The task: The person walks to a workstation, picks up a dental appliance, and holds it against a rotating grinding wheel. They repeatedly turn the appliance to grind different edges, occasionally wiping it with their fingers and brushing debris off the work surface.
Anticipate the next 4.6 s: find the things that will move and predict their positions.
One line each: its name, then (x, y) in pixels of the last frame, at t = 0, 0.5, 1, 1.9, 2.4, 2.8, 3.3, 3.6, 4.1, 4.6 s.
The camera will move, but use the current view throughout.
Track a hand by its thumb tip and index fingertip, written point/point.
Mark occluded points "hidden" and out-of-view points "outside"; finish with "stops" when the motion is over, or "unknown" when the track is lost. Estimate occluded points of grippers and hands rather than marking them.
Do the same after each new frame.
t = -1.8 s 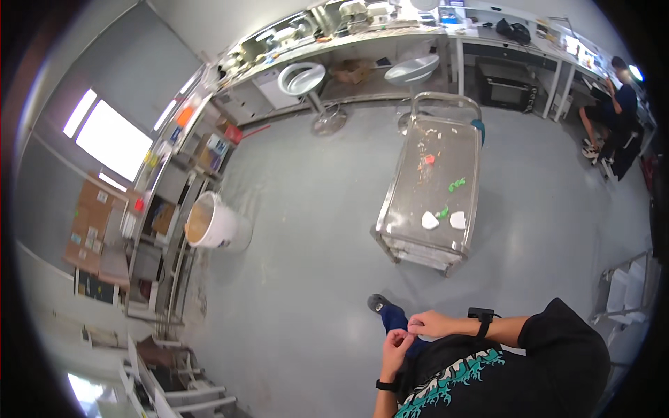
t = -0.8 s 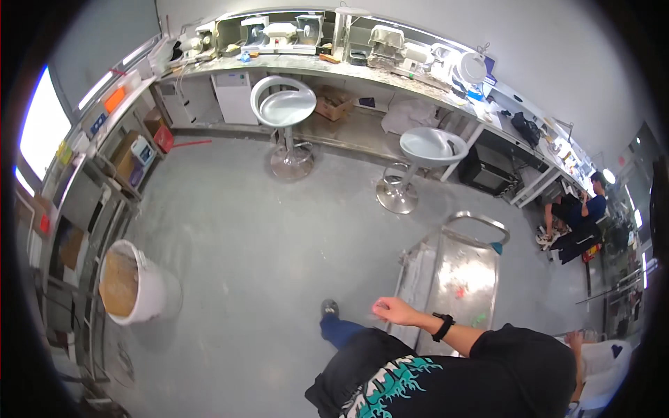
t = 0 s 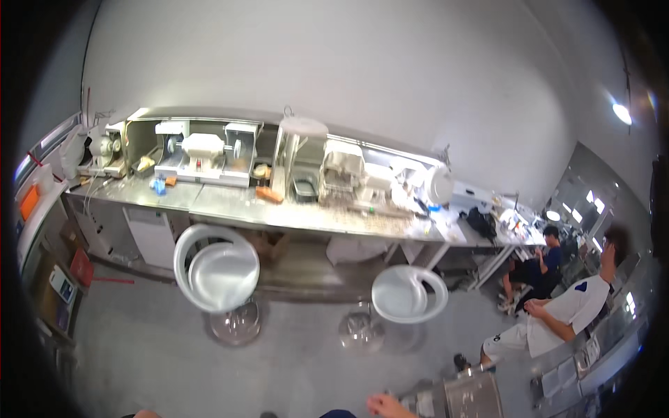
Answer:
clear dental appliance: hidden hidden hidden (393, 224) (384, 202) (384, 201) (385, 199) (385, 197) (400, 213) (402, 215)
right hand: (367, 403)/(368, 408) (369, 319)/(369, 325) (374, 250)/(375, 254) (405, 209)/(400, 208) (406, 200)/(407, 194) (422, 201)/(420, 197) (428, 202)/(424, 201) (432, 198)/(426, 196) (420, 187)/(411, 186) (436, 197)/(427, 196)

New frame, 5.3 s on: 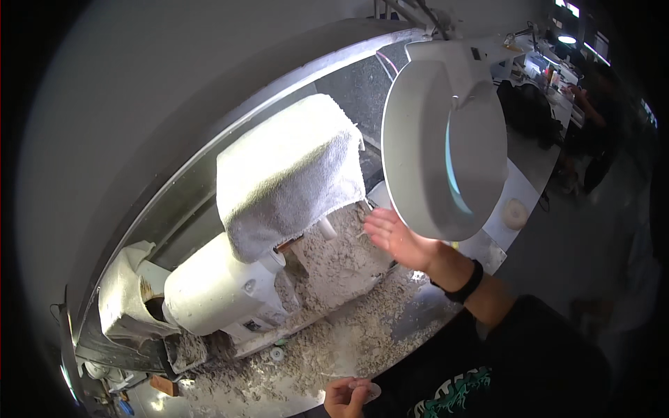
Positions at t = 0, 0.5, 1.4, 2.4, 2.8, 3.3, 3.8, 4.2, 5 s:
clear dental appliance: (367, 391) (367, 397) hidden hidden hidden hidden hidden outside hidden
left hand: (360, 385)/(351, 379) (357, 390)/(351, 385) (503, 241)/(455, 236) (489, 248)/(456, 261) (464, 255)/(440, 258) (361, 369)/(374, 362) (339, 404)/(349, 393) (255, 403)/(282, 410) (354, 299)/(355, 307)
right hand: (394, 207)/(367, 216) (415, 221)/(404, 203) (397, 227)/(397, 221) (399, 231)/(400, 230) (384, 222)/(382, 219) (398, 202)/(395, 190) (417, 202)/(416, 189) (398, 296)/(388, 281) outside/(350, 350)

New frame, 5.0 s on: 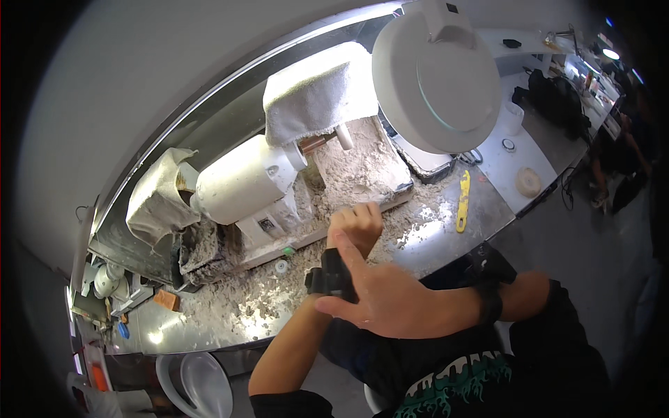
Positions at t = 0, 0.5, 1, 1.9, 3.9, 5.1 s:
round white magnifier lamp: (436, 82) (436, 82) (436, 82) (443, 77) (480, 84) (480, 84)
left hand: (361, 213)/(360, 219) (351, 208)/(345, 217) (297, 284)/(291, 286) (438, 129)/(434, 156) (489, 264)/(480, 255) (483, 272)/(481, 254)
right hand: (323, 306)/(344, 238) (376, 251)/(386, 232) (434, 157)/(430, 147) (420, 148)/(419, 140) (368, 107)/(365, 92) (297, 189)/(291, 166)

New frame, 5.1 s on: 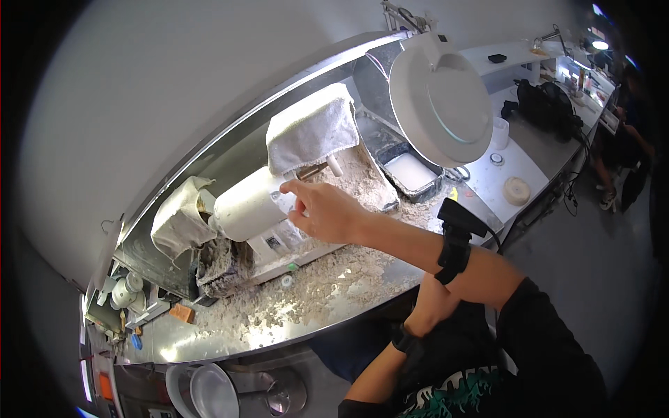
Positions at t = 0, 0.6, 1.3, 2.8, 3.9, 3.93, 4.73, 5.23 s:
left hand: (466, 277)/(463, 259) (474, 281)/(462, 291) (432, 269)/(400, 254) (376, 233)/(373, 237) (259, 305)/(260, 307) (257, 307)/(258, 309) (291, 293)/(290, 300) (262, 289)/(261, 294)
right hand: (294, 208)/(290, 190) (340, 195)/(339, 188) (339, 200)/(341, 193) (338, 188)/(338, 184) (298, 381)/(278, 366) (299, 382)/(277, 366) (297, 400)/(285, 385) (269, 363)/(257, 341)

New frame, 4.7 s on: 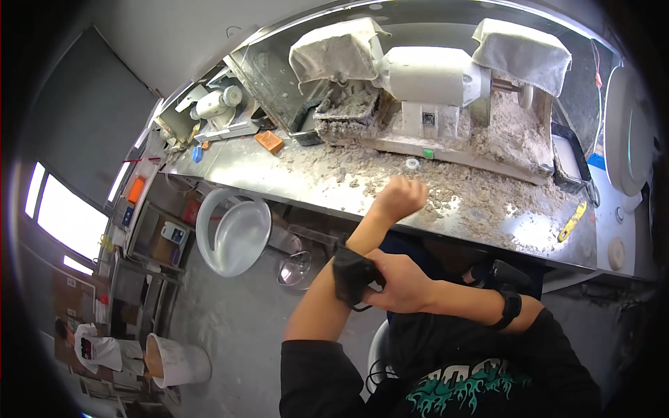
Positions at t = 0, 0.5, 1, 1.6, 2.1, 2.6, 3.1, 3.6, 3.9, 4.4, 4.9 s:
clear dental appliance: hidden hidden hidden hidden hidden hidden hidden (510, 186) (520, 167) (530, 145) (527, 152)
left hand: (412, 183)/(408, 189) (385, 162)/(381, 166) (382, 168)/(382, 169) (402, 138)/(399, 148) (421, 147)/(418, 155) (456, 183)/(450, 188) (452, 182)/(450, 170) (504, 144)/(506, 155) (508, 133)/(513, 146) (534, 141)/(529, 134) (528, 153)/(525, 147)
right hand: (360, 291)/(360, 268) (381, 235)/(380, 205) (336, 274)/(350, 262) (318, 271)/(306, 251) (358, 301)/(367, 283) (366, 311)/(372, 302) (511, 235)/(522, 210) (513, 200)/(516, 182) (523, 184)/(522, 168) (538, 164)/(537, 145) (546, 161)/(546, 148)

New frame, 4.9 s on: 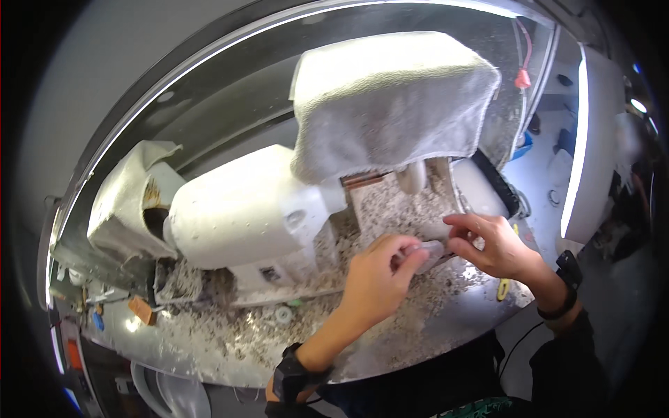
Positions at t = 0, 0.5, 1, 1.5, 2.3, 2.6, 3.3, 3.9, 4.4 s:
clear dental appliance: (426, 254) (417, 248) (404, 246) (377, 240) (458, 349) (475, 351) hidden hidden hidden
left hand: (428, 257)/(421, 245) (398, 236)/(397, 236) (391, 239)/(389, 237) (354, 239)/(358, 235) (481, 342)/(472, 325) (500, 347)/(493, 333) outside (497, 383)/(473, 369) (502, 380)/(488, 371)
right hand: (456, 244)/(451, 223) (463, 196)/(464, 177) (461, 167)/(446, 171) (394, 267)/(404, 204) (365, 236)/(383, 204) (372, 222)/(390, 203) (385, 197)/(389, 188) (378, 203)/(383, 188) (395, 197)/(397, 194)

